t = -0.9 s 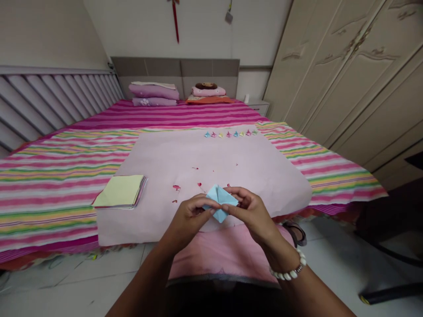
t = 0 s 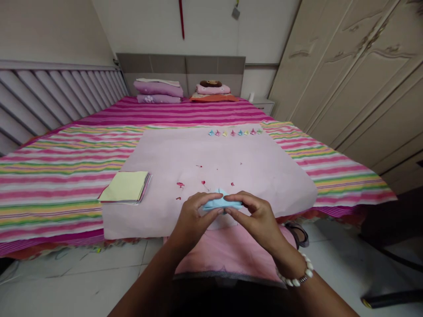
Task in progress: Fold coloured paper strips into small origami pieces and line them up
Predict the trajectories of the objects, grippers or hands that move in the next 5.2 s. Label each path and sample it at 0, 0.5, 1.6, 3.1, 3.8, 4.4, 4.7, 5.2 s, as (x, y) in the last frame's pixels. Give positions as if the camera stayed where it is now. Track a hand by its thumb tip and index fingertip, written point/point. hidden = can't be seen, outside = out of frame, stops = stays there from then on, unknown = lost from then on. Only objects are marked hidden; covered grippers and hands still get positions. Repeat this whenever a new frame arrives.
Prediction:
light blue origami paper: (222, 203) (222, 200) (225, 215) (234, 214) (223, 208) (226, 221) (222, 220) (223, 213)
left hand: (222, 209)/(223, 196) (222, 207)/(225, 196) (226, 211)/(227, 218) (223, 214)/(220, 221) (216, 206)/(217, 209) (217, 212)/(219, 215) (216, 209)/(219, 212) (221, 210)/(224, 201)
right hand: (227, 207)/(224, 199) (228, 205)/(226, 197) (231, 209)/(228, 211) (230, 209)/(233, 211) (237, 202)/(226, 205) (226, 210)/(224, 213) (222, 214)/(222, 212) (224, 208)/(218, 206)

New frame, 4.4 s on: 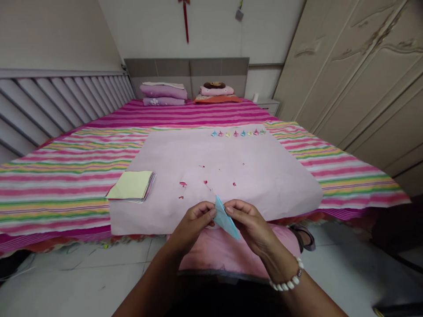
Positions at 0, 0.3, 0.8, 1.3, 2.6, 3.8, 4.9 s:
light blue origami paper: (225, 219) (221, 218) (223, 212) (219, 213) (217, 209) (225, 206) (223, 211)
left hand: (216, 210)/(219, 213) (216, 207)/(219, 210) (221, 208)/(224, 200) (214, 209)/(222, 201) (218, 203)/(216, 207) (224, 213)/(219, 198) (223, 215)/(218, 214)
right hand: (225, 208)/(223, 211) (222, 212)/(221, 210) (224, 207)/(218, 204) (226, 208)/(218, 203) (219, 213)/(220, 210) (227, 212)/(229, 207) (231, 213)/(228, 211)

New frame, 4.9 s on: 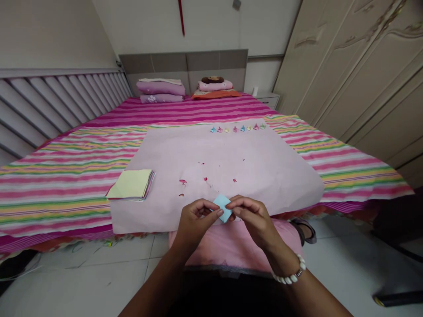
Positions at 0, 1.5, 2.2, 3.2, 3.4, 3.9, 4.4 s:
left hand: (223, 212)/(219, 211) (224, 218)/(223, 221) (221, 209)/(221, 212) (223, 215)/(217, 212) (222, 212)/(218, 199) (212, 202)/(218, 205) (218, 207)/(220, 206)
right hand: (231, 210)/(229, 207) (228, 213)/(224, 200) (224, 210)/(225, 206) (224, 209)/(223, 204) (222, 210)/(224, 213) (224, 206)/(222, 210) (228, 200)/(228, 214)

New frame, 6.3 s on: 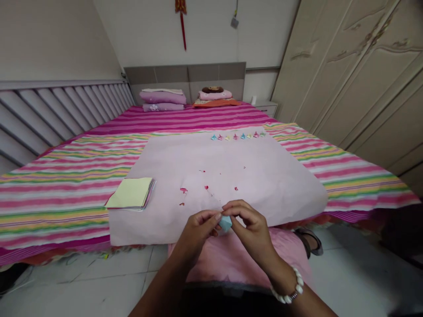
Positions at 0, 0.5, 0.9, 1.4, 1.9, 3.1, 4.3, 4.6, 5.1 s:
light blue origami paper: (225, 223) (227, 219) (227, 213) (221, 215) (217, 226) (217, 223) (220, 223) stops
left hand: (223, 213)/(225, 215) (223, 215)/(223, 217) (220, 215)/(220, 216) (216, 217)/(219, 214) (218, 220)/(220, 224) (220, 229)/(217, 226) (221, 211)/(217, 226) (221, 210)/(219, 224) (225, 219)/(222, 222)
right hand: (229, 214)/(223, 215) (232, 212)/(227, 212) (224, 219)/(222, 219) (225, 224)/(216, 225) (220, 235)/(215, 234) (221, 232)/(222, 229) (212, 230)/(215, 242) (216, 229)/(219, 241) (227, 226)/(228, 218)

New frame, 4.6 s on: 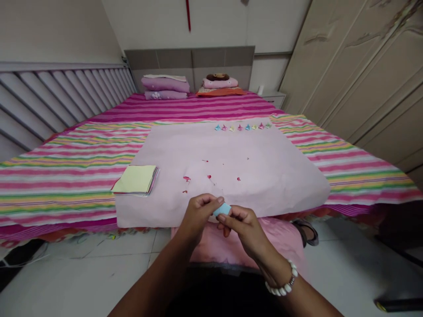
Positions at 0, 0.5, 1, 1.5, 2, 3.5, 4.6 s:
left hand: (225, 197)/(222, 210) (228, 206)/(225, 208) (225, 213)/(218, 209) (228, 215)/(219, 213) (226, 216)/(223, 215) (226, 220)/(221, 205) (227, 207)/(229, 213)
right hand: (219, 214)/(222, 226) (230, 212)/(231, 204) (228, 213)/(228, 205) (225, 218)/(226, 212) (226, 218)/(227, 214) (228, 216)/(227, 205) (231, 205)/(233, 189)

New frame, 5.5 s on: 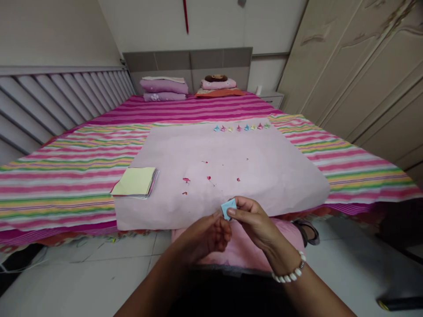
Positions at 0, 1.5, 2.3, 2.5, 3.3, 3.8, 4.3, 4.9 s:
light blue origami paper: (229, 209) (223, 216) (223, 215) (223, 213) (222, 210) (221, 213) (220, 213) (214, 191)
left hand: (223, 211)/(226, 230) (226, 218)/(221, 213) (225, 220)/(223, 216) (227, 219)/(224, 211) (223, 212)/(223, 212) (223, 209)/(222, 214) (220, 207)/(213, 213) (211, 185)/(210, 196)
right hand: (227, 211)/(228, 212) (226, 218)/(226, 207) (225, 219)/(228, 213) (226, 216)/(229, 213) (224, 214)/(227, 209) (222, 209)/(226, 209) (221, 206)/(227, 214) (216, 185)/(219, 187)

